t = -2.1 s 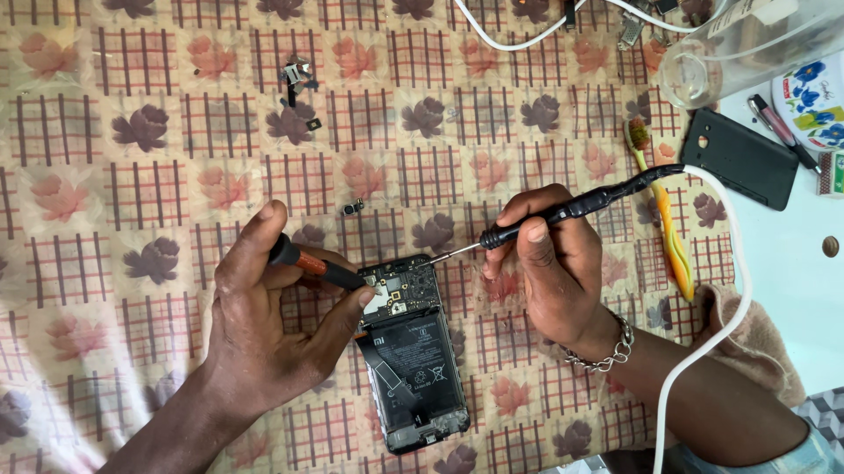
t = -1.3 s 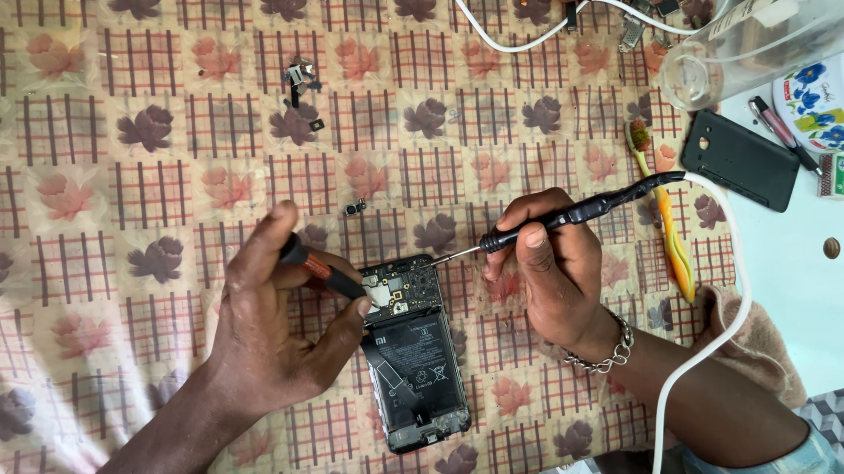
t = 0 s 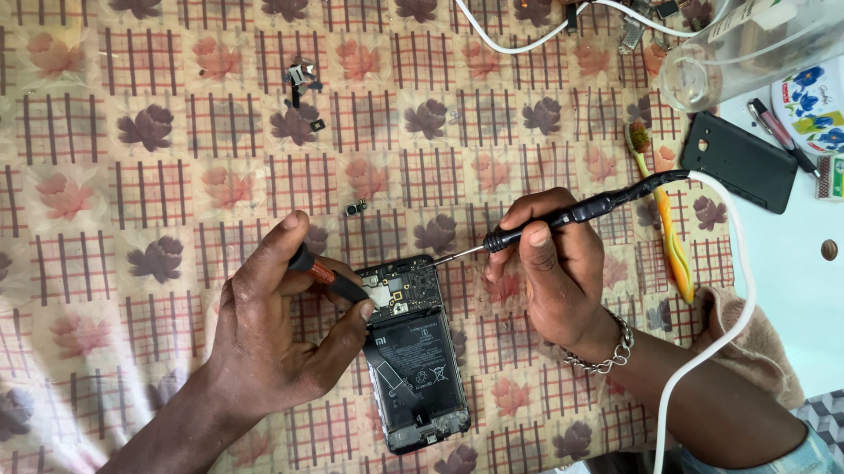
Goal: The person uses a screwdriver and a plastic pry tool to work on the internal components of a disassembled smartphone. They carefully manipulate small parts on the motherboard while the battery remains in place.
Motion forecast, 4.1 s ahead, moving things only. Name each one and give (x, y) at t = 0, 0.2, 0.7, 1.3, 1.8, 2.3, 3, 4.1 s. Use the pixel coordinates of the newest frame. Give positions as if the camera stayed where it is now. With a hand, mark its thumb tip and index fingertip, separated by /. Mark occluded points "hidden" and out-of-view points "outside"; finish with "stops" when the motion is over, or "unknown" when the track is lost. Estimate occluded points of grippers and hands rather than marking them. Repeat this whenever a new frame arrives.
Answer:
left hand: (359, 302)/(289, 213) (360, 301)/(291, 213) (360, 300)/(290, 214) (358, 300)/(288, 216) (362, 300)/(288, 218) (359, 306)/(292, 222) (364, 303)/(303, 238) (357, 300)/(289, 244)

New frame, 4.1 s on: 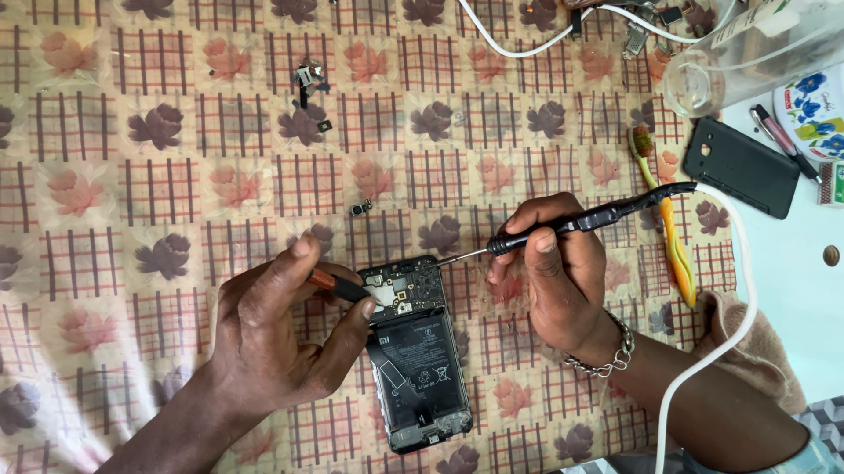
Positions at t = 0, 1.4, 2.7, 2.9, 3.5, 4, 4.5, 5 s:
orange and black screwdriver: (342, 286) (332, 281) (338, 280) (339, 281) (342, 281) (348, 280) (347, 279) (353, 270)
black soldering iron with white cord: (562, 225) (563, 227) (560, 229) (560, 230) (552, 229) (551, 231) (551, 231) (545, 235)
left hand: (361, 298)/(297, 241) (358, 294)/(279, 230) (362, 297)/(298, 232) (364, 297)/(300, 236) (366, 296)/(301, 227) (371, 303)/(304, 238) (369, 299)/(306, 238) (371, 286)/(314, 233)
right hand: (544, 239)/(514, 232) (545, 240)/(517, 238) (538, 245)/(515, 239) (541, 246)/(515, 238) (537, 244)/(509, 239) (534, 247)/(509, 239) (534, 247)/(508, 236) (528, 253)/(502, 240)

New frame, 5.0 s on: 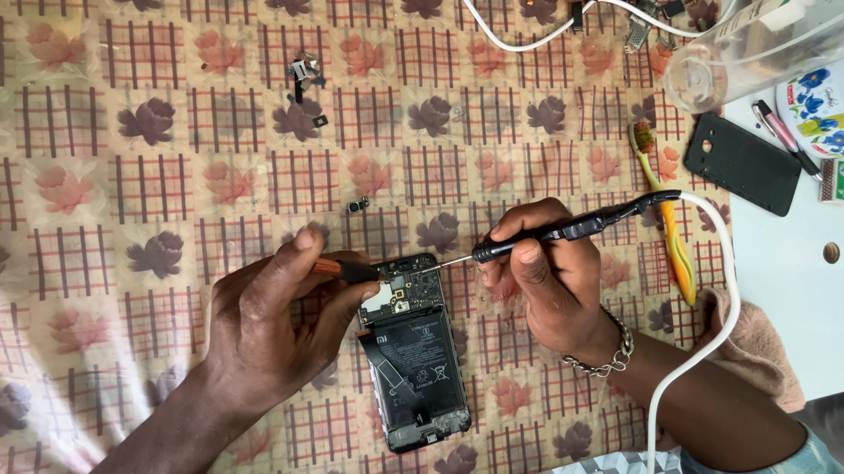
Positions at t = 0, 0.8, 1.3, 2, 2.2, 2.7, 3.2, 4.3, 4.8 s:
orange and black screwdriver: (350, 270) (349, 266) (349, 269) (353, 269) (352, 270) (354, 270) (355, 268) (319, 250) (274, 234)
black soldering iron with white cord: (546, 233) (546, 234) (547, 233) (550, 244) (551, 248) (550, 248) (520, 376) (576, 199) (557, 217)
left hand: (368, 285)/(308, 233) (366, 285)/(312, 224) (366, 284)/(311, 233) (371, 286)/(315, 230) (369, 288)/(317, 232) (369, 288)/(317, 232) (374, 284)/(323, 215) (343, 271)/(245, 198) (299, 272)/(199, 147)
right hand: (529, 253)/(502, 238) (525, 254)/(502, 242) (531, 254)/(504, 239) (527, 263)/(502, 247) (527, 272)/(503, 249) (519, 268)/(503, 249) (451, 356)/(475, 333) (593, 196)/(546, 206) (573, 212)/(532, 221)

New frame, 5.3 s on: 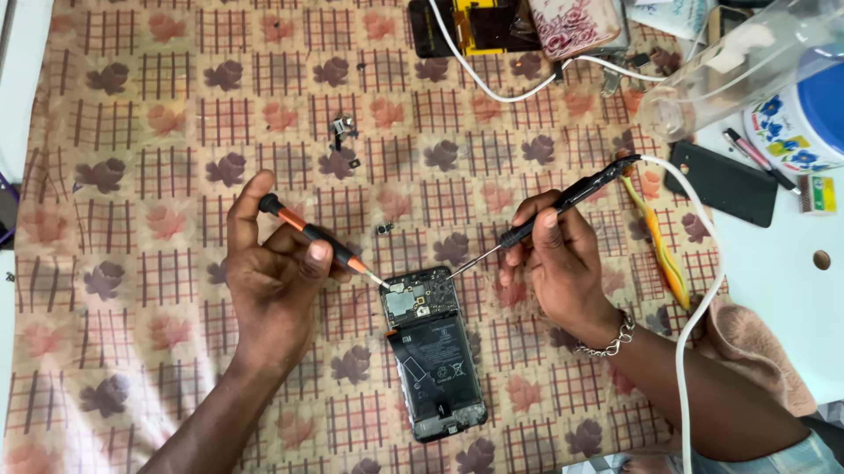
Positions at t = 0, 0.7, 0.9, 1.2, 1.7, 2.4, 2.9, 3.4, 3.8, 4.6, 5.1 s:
orange and black screwdriver: (322, 240) (342, 247) (344, 248) (325, 252) (337, 254) (341, 251) (342, 256) (352, 262) (359, 263) stops
black soldering iron with white cord: (543, 216) (537, 220) (535, 220) (534, 220) (534, 221) (534, 220) (534, 221) (529, 223) (529, 222) (523, 221) (532, 223)
left hand: (328, 244)/(271, 176) (356, 266)/(308, 198) (357, 266)/(310, 199) (337, 258)/(274, 212) (349, 263)/(305, 208) (352, 264)/(311, 207) (352, 259)/(314, 211) (362, 268)/(324, 221) (369, 274)/(332, 217) (375, 281)/(343, 224) (376, 282)/(345, 225)
right hand: (552, 219)/(520, 227) (538, 223)/(512, 228) (533, 227)/(508, 232) (529, 227)/(507, 232) (530, 226)/(507, 232) (531, 226)/(508, 231) (532, 230)/(506, 233) (527, 230)/(502, 238) (524, 230)/(502, 238) (514, 228)/(497, 237) (525, 230)/(507, 231)

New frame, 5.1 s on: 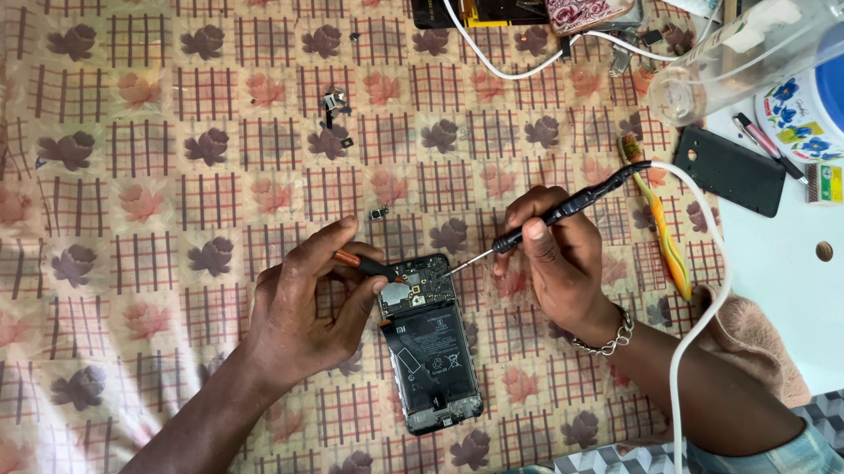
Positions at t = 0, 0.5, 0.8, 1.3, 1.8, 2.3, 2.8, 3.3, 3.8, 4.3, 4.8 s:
orange and black screwdriver: (365, 265) (364, 264) (363, 264) (363, 265) (365, 264) (350, 268) (341, 266) (348, 265) (344, 262) (361, 266) (359, 278)
black soldering iron with white cord: (545, 220) (553, 218) (547, 215) (565, 202) (556, 216) (555, 219) (552, 226) (561, 246) (559, 259) stops
left hand: (378, 279)/(345, 221) (376, 278)/(343, 221) (376, 278)/(343, 220) (378, 279)/(345, 221) (378, 280)/(347, 220) (361, 271)/(317, 225) (350, 270)/(305, 211) (359, 273)/(306, 210) (352, 261)/(296, 205) (369, 272)/(329, 215) (365, 278)/(327, 229)
right hand: (538, 227)/(517, 227) (576, 205)/(565, 175) (554, 206)/(551, 185) (590, 200)/(592, 166) (570, 213)/(579, 176) (548, 222)/(576, 179) (550, 229)/(578, 183) (543, 246)/(582, 205) (539, 269)/(579, 223) (540, 267)/(569, 216) (531, 272)/(563, 222)

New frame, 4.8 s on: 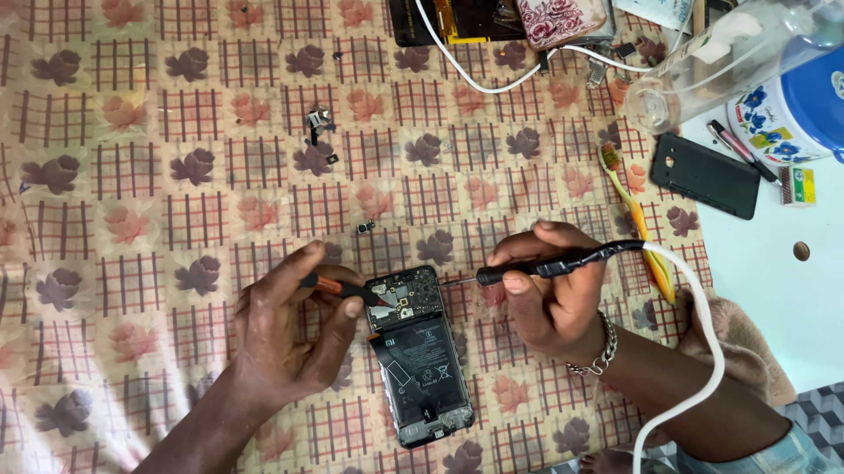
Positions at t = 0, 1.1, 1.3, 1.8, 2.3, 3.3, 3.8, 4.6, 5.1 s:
black soldering iron with white cord: (541, 266) (534, 252) (532, 246) (525, 235) (524, 236) (516, 223) (506, 213) (497, 218) (506, 217)
left hand: (352, 288)/(312, 241) (357, 287)/(331, 245) (345, 280)/(317, 234) (350, 282)/(322, 236) (352, 286)/(328, 241) (360, 289)/(335, 249) (361, 289)/(337, 249) (359, 285)/(334, 239) (358, 284)/(333, 239)
right hand: (514, 277)/(542, 227) (520, 266)/(534, 212) (522, 258)/(536, 207) (518, 243)/(527, 198) (515, 245)/(527, 203) (511, 226)/(516, 196) (508, 213)/(506, 202) (500, 221)/(490, 210) (510, 215)/(501, 203)

